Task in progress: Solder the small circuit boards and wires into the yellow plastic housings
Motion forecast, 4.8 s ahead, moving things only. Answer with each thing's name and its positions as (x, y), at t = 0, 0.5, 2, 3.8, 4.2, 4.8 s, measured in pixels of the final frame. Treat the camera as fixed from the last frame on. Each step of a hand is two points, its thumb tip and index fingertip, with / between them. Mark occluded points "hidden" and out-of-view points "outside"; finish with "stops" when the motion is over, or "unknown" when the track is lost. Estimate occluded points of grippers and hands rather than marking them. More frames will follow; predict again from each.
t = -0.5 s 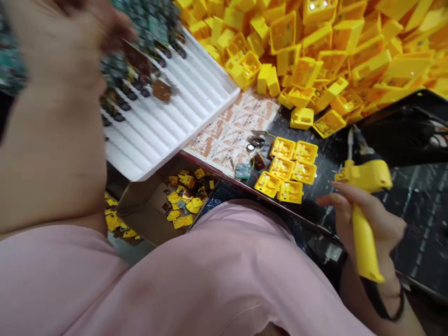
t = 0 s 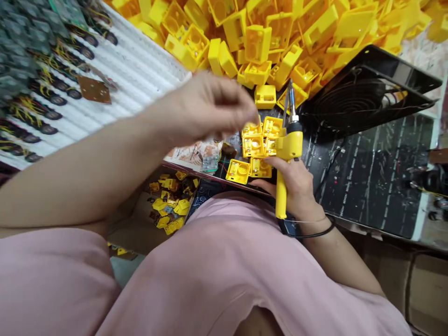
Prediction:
yellow soldering gun: (286, 163) hidden hidden hidden hidden (338, 216)
left hand: (267, 110)/(247, 117) (251, 153)/(242, 162) (252, 152)/(241, 164) (234, 152)/(233, 146) (248, 163)/(246, 171) (245, 165)/(241, 171)

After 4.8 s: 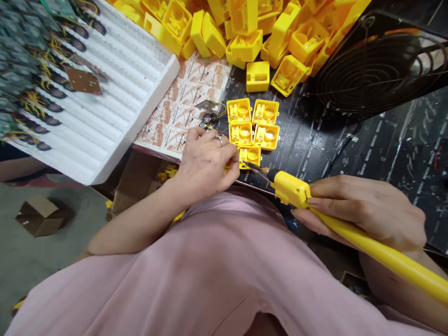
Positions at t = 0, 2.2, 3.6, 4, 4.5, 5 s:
yellow soldering gun: (329, 219) (299, 141) (361, 202) (335, 206) (342, 204) (349, 205)
small wired circuit board: (84, 81) (164, 97) hidden hidden hidden hidden
left hand: (232, 157)/(230, 163) (140, 78)/(157, 79) (252, 127)/(247, 137) (255, 128)/(248, 136) (261, 129)/(244, 138) (261, 125)/(247, 137)
right hand: (294, 205)/(304, 214) (273, 145)/(267, 139) (317, 180)/(351, 154) (289, 182)/(310, 190) (304, 183)/(315, 193) (304, 184)/(321, 193)

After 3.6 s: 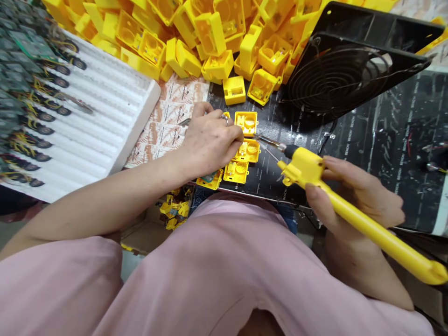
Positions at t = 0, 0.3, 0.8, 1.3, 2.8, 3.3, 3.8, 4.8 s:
yellow soldering gun: (336, 201) (316, 206) (321, 204) (328, 203) (321, 203) (333, 196) (334, 212) (331, 209)
left hand: (236, 138)/(234, 146) (239, 138)/(234, 145) (245, 138)/(231, 148) (244, 135)/(234, 146) (243, 134)/(233, 146) (215, 124)/(203, 131) (232, 147)/(232, 154) (236, 149)/(230, 156)
right hand: (299, 182)/(320, 159) (275, 187)/(292, 193) (287, 187)/(297, 196) (288, 188)/(302, 195) (288, 184)/(296, 187) (295, 180)/(316, 161) (299, 202)/(305, 185) (307, 199)/(309, 204)

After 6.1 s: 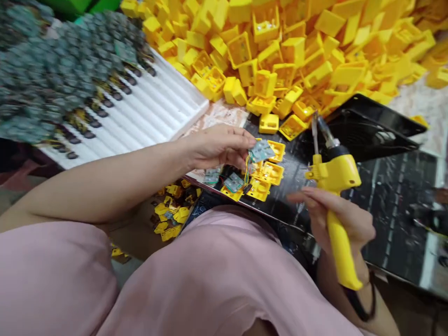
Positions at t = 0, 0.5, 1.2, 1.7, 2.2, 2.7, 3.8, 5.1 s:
yellow soldering gun: hidden (348, 204) (351, 209) (400, 218) (341, 214) (329, 211) (352, 214) (342, 221)
small wired circuit board: (261, 150) (267, 170) hidden hidden hidden hidden hidden hidden
left hand: (260, 145)/(249, 146) (278, 181)/(280, 170) (285, 155)/(280, 158) (264, 146)/(265, 147) (265, 148)/(259, 150) (264, 148)/(261, 152) (264, 146)/(260, 153) (267, 152)/(257, 159)

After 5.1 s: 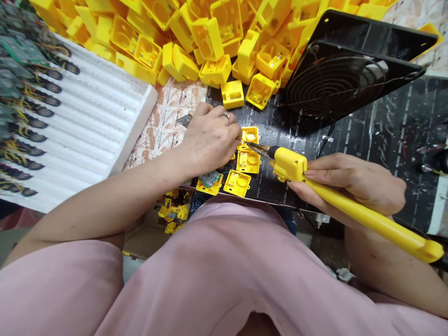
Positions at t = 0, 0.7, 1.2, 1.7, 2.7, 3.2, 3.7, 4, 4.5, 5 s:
yellow soldering gun: (328, 194) (325, 187) (354, 188) (363, 199) (348, 211) (399, 213) (338, 189) (257, 154) (280, 161) (283, 103)
yellow plastic housing: hidden hidden hidden hidden hidden hidden (203, 162) (206, 167) (211, 179) (211, 180)
yellow plastic housing: hidden hidden hidden hidden hidden hidden (230, 160) (220, 165) (233, 181) (230, 183)
yellow plastic housing: hidden hidden hidden hidden hidden hidden (200, 139) (206, 145) (206, 145) (214, 147)
yellow plastic housing: hidden hidden hidden hidden hidden hidden (180, 131) (175, 142) stops
left hand: (236, 132)/(231, 142) (238, 133)/(233, 142) (233, 133)/(230, 142) (231, 119)/(235, 126) (194, 163)/(201, 130) (268, 93)/(265, 73) (208, 175)/(223, 165) (207, 175)/(206, 155) (209, 184)/(216, 169) (199, 149)/(222, 142)
right hand: (283, 184)/(291, 184) (280, 195)/(294, 187) (307, 177)/(338, 155) (322, 173)/(363, 159) (322, 192)/(357, 177) (366, 189)/(424, 178) (286, 184)/(279, 156) (233, 178)/(228, 162) (248, 170)/(256, 158) (245, 133)/(255, 110)

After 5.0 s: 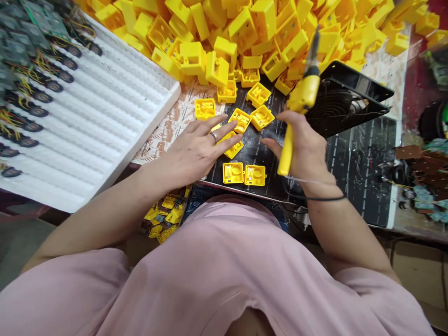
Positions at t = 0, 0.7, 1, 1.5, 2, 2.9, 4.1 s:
yellow soldering gun: (295, 117) (282, 131) (288, 135) (273, 81) (284, 109) (298, 150) (280, 112)
yellow plastic housing: (232, 146) (237, 145) (230, 153) (233, 149) (236, 155) stops
yellow plastic housing: (240, 120) (240, 120) (242, 117) (239, 122) (241, 125) (241, 138) (241, 138)
yellow plastic housing: (262, 117) (265, 142) (267, 145) (259, 162) stops
yellow plastic housing: (258, 94) (258, 94) (258, 94) (257, 96) (266, 123) (261, 142) (261, 142)
yellow plastic housing: (212, 134) (212, 134) (212, 134) (212, 134) (212, 134) (209, 134) (263, 117)
left hand: (218, 146)/(237, 142) (231, 149)/(224, 154) (236, 135)/(236, 137) (224, 154)/(224, 148) (238, 119)/(236, 117) (208, 131)/(211, 120) (217, 117)/(214, 97)
right hand: (261, 137)/(270, 119) (262, 149)/(261, 132) (261, 155)/(265, 136) (254, 105)/(255, 89) (264, 132)/(261, 113) (269, 170)/(273, 148) (259, 127)/(261, 114)

